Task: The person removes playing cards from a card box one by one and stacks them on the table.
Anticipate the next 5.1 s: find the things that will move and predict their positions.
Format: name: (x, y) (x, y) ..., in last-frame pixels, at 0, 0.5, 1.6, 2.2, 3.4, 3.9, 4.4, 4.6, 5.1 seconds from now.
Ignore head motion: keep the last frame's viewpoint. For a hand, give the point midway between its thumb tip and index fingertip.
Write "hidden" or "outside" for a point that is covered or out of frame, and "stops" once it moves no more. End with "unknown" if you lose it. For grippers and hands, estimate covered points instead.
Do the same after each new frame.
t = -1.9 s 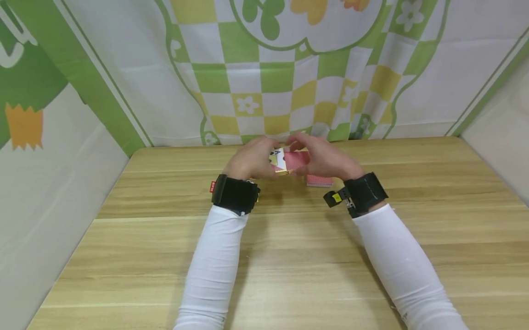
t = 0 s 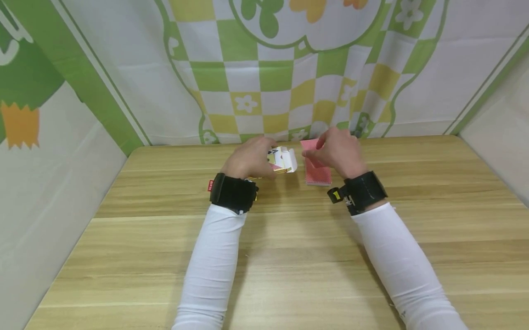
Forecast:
red-backed playing card: (313, 151) (315, 160) (315, 168) (315, 169) (319, 174) stops
right hand: (303, 155) (305, 160) (305, 167) (305, 168) (281, 153) (283, 160) (283, 163) (289, 162) (298, 161)

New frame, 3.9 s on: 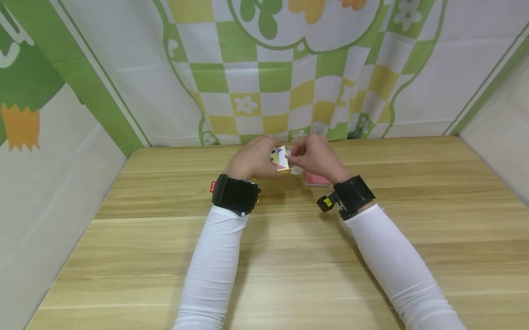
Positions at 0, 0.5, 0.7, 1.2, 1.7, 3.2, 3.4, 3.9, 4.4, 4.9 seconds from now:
red-backed playing card: hidden (290, 157) (294, 159) (296, 161) (297, 160) (311, 155) (311, 147) (312, 149) (315, 160) (315, 166)
right hand: (282, 161) (283, 163) (288, 163) (298, 162) (285, 163) (305, 161) (305, 156) (303, 154) (306, 160) (306, 166)

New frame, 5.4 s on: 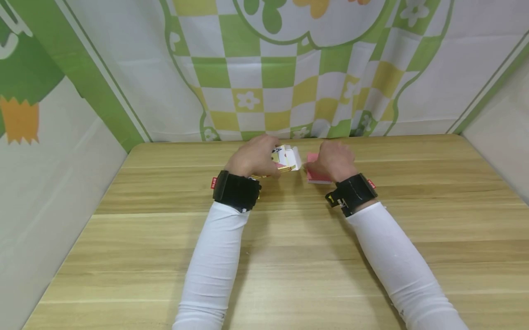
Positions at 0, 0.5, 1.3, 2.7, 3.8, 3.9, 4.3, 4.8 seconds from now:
red-backed playing card: hidden hidden hidden (290, 153) (298, 155) stops
right hand: (306, 166) (306, 167) (305, 167) (284, 158) (293, 161) (297, 160) (305, 159) (295, 153)

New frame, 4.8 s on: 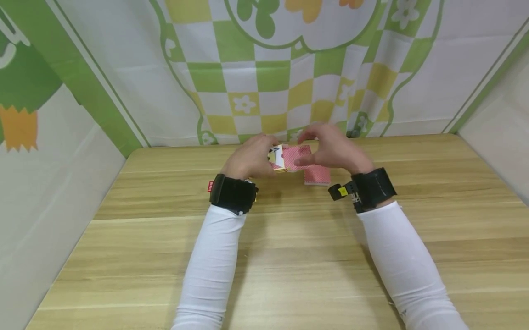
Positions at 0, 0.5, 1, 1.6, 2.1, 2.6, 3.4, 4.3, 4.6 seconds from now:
red-backed playing card: (297, 158) (295, 158) (297, 159) (309, 155) (312, 146) (313, 155) (314, 165) (313, 168) (312, 169)
right hand: (290, 155) (283, 166) (289, 166) (301, 162) (302, 152) (302, 159) stops

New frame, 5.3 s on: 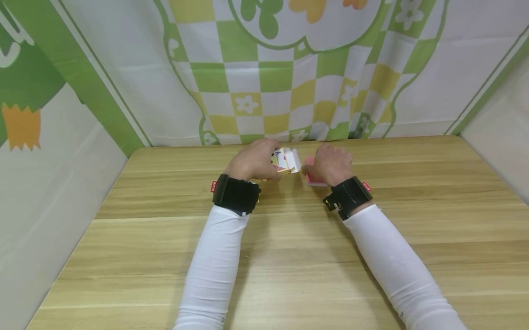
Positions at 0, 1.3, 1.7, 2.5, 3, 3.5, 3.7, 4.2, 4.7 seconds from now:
red-backed playing card: hidden hidden (293, 157) (298, 159) (301, 159) (301, 160) (301, 160) (300, 162) (312, 153)
right hand: (305, 167) (284, 161) (286, 163) (299, 162) (304, 159) (290, 163) (288, 166) (293, 168) (304, 159)

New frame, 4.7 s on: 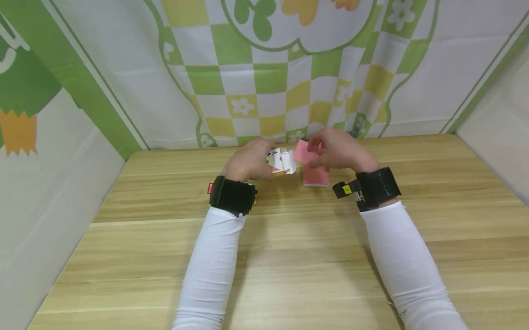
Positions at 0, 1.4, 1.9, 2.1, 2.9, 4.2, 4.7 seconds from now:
red-backed playing card: (308, 153) (312, 164) (312, 167) (312, 168) stops
right hand: (300, 159) (301, 163) (301, 165) (301, 166) (301, 168) (301, 170) (302, 164)

